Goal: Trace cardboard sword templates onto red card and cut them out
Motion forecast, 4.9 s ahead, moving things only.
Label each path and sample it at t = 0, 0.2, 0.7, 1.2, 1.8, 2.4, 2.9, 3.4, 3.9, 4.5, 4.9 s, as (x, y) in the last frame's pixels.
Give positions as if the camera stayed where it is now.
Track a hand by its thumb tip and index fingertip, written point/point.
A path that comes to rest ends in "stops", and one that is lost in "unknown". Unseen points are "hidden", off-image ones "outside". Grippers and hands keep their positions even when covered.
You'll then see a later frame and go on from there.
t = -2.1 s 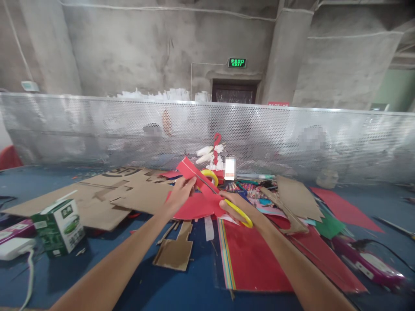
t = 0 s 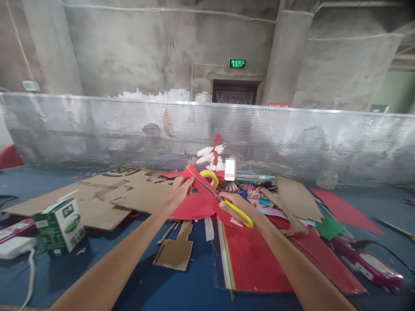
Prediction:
yellow-handled scissors: (228, 206) (227, 206) (228, 206) (227, 206) (228, 205) (227, 206) (226, 205) (225, 205) (226, 205) (228, 203) (237, 203)
red card sword cutout: (207, 191) (207, 191) (209, 195) (211, 201) (211, 201) (212, 201) (212, 200) (213, 201) (213, 201) (211, 202) (208, 186)
right hand: (217, 204)/(218, 205) (217, 204)/(215, 203) (216, 204)/(217, 205) (216, 206)/(218, 205) (216, 204)/(218, 205) (216, 203)/(215, 203) (216, 204)/(215, 203) (215, 204)/(213, 201) (215, 203)/(215, 203) (214, 201)/(215, 199) (231, 201)/(234, 197)

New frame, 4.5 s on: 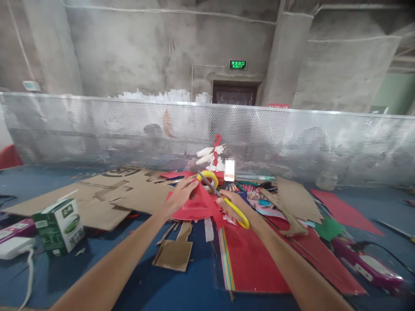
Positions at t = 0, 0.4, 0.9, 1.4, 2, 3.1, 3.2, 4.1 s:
yellow-handled scissors: (228, 204) (237, 203) (251, 217) (253, 223) stops
red card sheet: (194, 206) (195, 206) (195, 206) (195, 206) (195, 206) (195, 202) (194, 201) (185, 193)
red card sword cutout: (211, 202) (208, 186) (210, 195) (211, 185) (210, 183) (247, 180) (247, 181) (243, 182)
left hand: (200, 181)/(196, 190) (197, 180)/(194, 183) (200, 190)/(199, 189) (201, 185)/(196, 184) (202, 184)/(196, 183) (209, 215)/(214, 199) (209, 217)/(216, 204) (196, 198)/(203, 196)
right hand: (214, 202)/(215, 199) (231, 202)/(234, 197) (250, 217)/(250, 211) (227, 193)/(225, 188) (223, 196)/(220, 198) (248, 178)/(249, 175) (248, 178)/(249, 176) (251, 183)/(249, 178)

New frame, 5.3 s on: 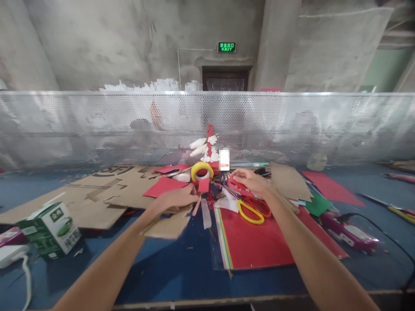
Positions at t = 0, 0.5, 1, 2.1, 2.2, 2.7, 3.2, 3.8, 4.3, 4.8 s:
red card sword cutout: (238, 183) (234, 177) (213, 177) (215, 190) (215, 190) (213, 194) (215, 187) (218, 184) stops
cardboard sword template: hidden (173, 206) (191, 212) (191, 214) (192, 214) (184, 221) (184, 211) stops
right hand: (233, 178)/(232, 178) (241, 180)/(240, 173) (230, 177)/(231, 175) (232, 181)/(235, 179) (232, 179)/(234, 178) (231, 179)/(233, 177) (231, 176)/(228, 175) (233, 175)/(230, 174) stops

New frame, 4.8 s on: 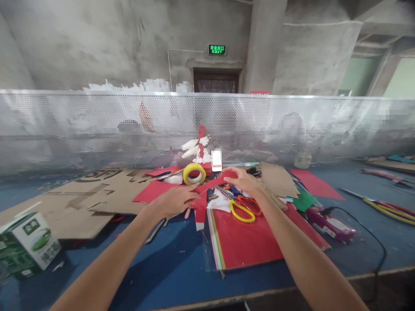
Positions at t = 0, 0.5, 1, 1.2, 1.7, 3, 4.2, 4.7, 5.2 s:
red card sheet: (158, 190) (158, 190) (158, 190) (158, 190) (158, 190) (158, 190) (158, 190) (168, 195) (176, 169)
red card sword cutout: (211, 184) (210, 185) (209, 187) (209, 187) (208, 186) (198, 185) (213, 170) (240, 168) (238, 167)
cardboard sword template: (175, 216) (177, 214) (177, 214) (176, 214) (176, 214) (168, 206) (202, 187) (211, 183) (219, 192)
left hand: (193, 201)/(198, 201) (193, 197)/(204, 190) (192, 197)/(201, 189) (193, 196)/(201, 189) (190, 196)/(199, 193) (181, 192)/(186, 188) (177, 189)/(181, 182) (181, 211)/(191, 196) (164, 173)/(165, 172)
right hand: (224, 179)/(222, 173) (224, 179)/(222, 172) (224, 179)/(222, 173) (224, 179)/(222, 173) (230, 175)/(226, 170) (220, 176)/(219, 172) (237, 168)/(238, 167) (249, 168)/(250, 166) (248, 169)/(249, 168)

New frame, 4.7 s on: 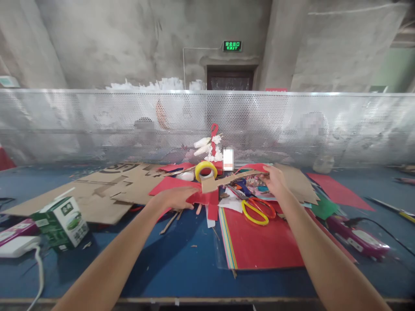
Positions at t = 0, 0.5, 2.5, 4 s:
red card sheet: (183, 189) (191, 165) (194, 205) (220, 204)
red card sword cutout: (254, 168) (252, 166) (257, 178) hidden
cardboard sword template: (224, 181) (231, 191) (231, 214) (269, 241)
left hand: (193, 206)/(203, 193) (178, 168)/(179, 167) (193, 185)/(197, 185) (210, 194)/(213, 183)
right hand: (263, 168)/(265, 166) (262, 169)/(263, 168) (269, 179)/(270, 174) (244, 170)/(244, 172)

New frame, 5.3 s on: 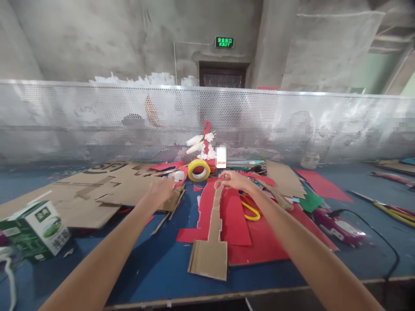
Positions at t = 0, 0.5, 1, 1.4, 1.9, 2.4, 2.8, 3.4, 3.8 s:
red card sheet: (227, 214) (227, 214) (227, 214) (227, 214) (217, 218) (206, 222) stops
cardboard sword template: (214, 233) (212, 222) (210, 214) (210, 209) (199, 215) (199, 223) (198, 224) (187, 233) (189, 232)
pink pen: (178, 184) (163, 191) (161, 185) (167, 175) stops
left hand: (173, 189)/(174, 184) (166, 192)/(171, 185) (166, 186)/(168, 186) (198, 200)/(201, 198) unknown
right hand: (222, 182)/(219, 179) (213, 182)/(213, 178) (209, 185)/(208, 179) (211, 189)/(207, 183) (197, 183)/(195, 180) (202, 193)/(195, 190) (202, 193)/(195, 191) (204, 190)/(196, 189) (204, 189)/(196, 189)

